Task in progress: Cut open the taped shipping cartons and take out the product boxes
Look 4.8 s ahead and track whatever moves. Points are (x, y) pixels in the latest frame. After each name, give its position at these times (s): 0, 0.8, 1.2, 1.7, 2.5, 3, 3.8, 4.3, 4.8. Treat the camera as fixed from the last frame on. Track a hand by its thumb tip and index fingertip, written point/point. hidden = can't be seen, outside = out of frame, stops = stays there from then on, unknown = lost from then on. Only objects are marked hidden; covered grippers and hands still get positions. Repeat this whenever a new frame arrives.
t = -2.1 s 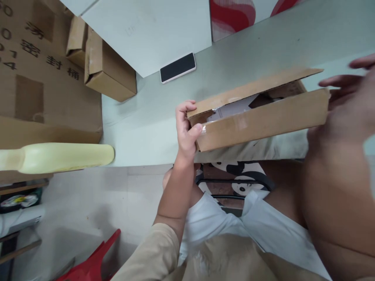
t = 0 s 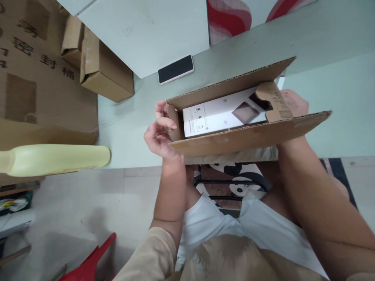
brown cardboard shipping carton: (240, 121) (237, 124) (241, 125) (231, 141) (239, 133) (241, 122) (236, 125) (272, 73) (264, 85)
white Super Meal product box: (226, 115) (232, 119) (232, 120) (235, 135) (230, 129) (234, 125) hidden (213, 177) (228, 195)
left hand: (146, 123)/(172, 134) (150, 123)/(173, 136) (155, 124)/(175, 137) (186, 137)/(190, 151) (217, 149)/(228, 113) (209, 149)/(235, 109) unknown
right hand: (274, 98)/(264, 105) (373, 111)/(276, 125) (370, 105)/(294, 124) (313, 143)/(280, 148) (328, 148)/(271, 140) (336, 154)/(281, 140) (250, 158)/(281, 90) (276, 127)/(345, 75) (250, 212)/(239, 173)

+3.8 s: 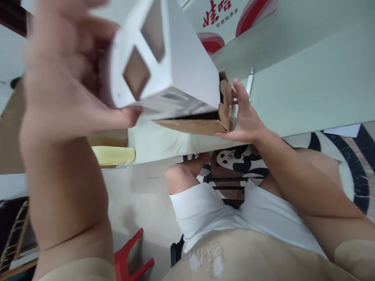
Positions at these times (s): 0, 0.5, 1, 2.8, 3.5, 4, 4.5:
brown cardboard shipping carton: (208, 117) (221, 78) (219, 86) stops
white Super Meal product box: (164, 62) (179, 143) (208, 175) (150, 109) (342, 94) (310, 22) (284, 19)
left hand: (140, 117)/(115, 14) (165, 173)/(146, 156) (201, 184)/(198, 180) (132, 146)/(147, 133) (180, 122)/(187, 127) (186, 107)/(191, 116) (187, 103)/(189, 112)
right hand: (214, 138)/(222, 88) (226, 113)/(254, 72) (220, 177)/(220, 154) (160, 135)/(174, 107) outside (300, 45)/(325, 18) unknown

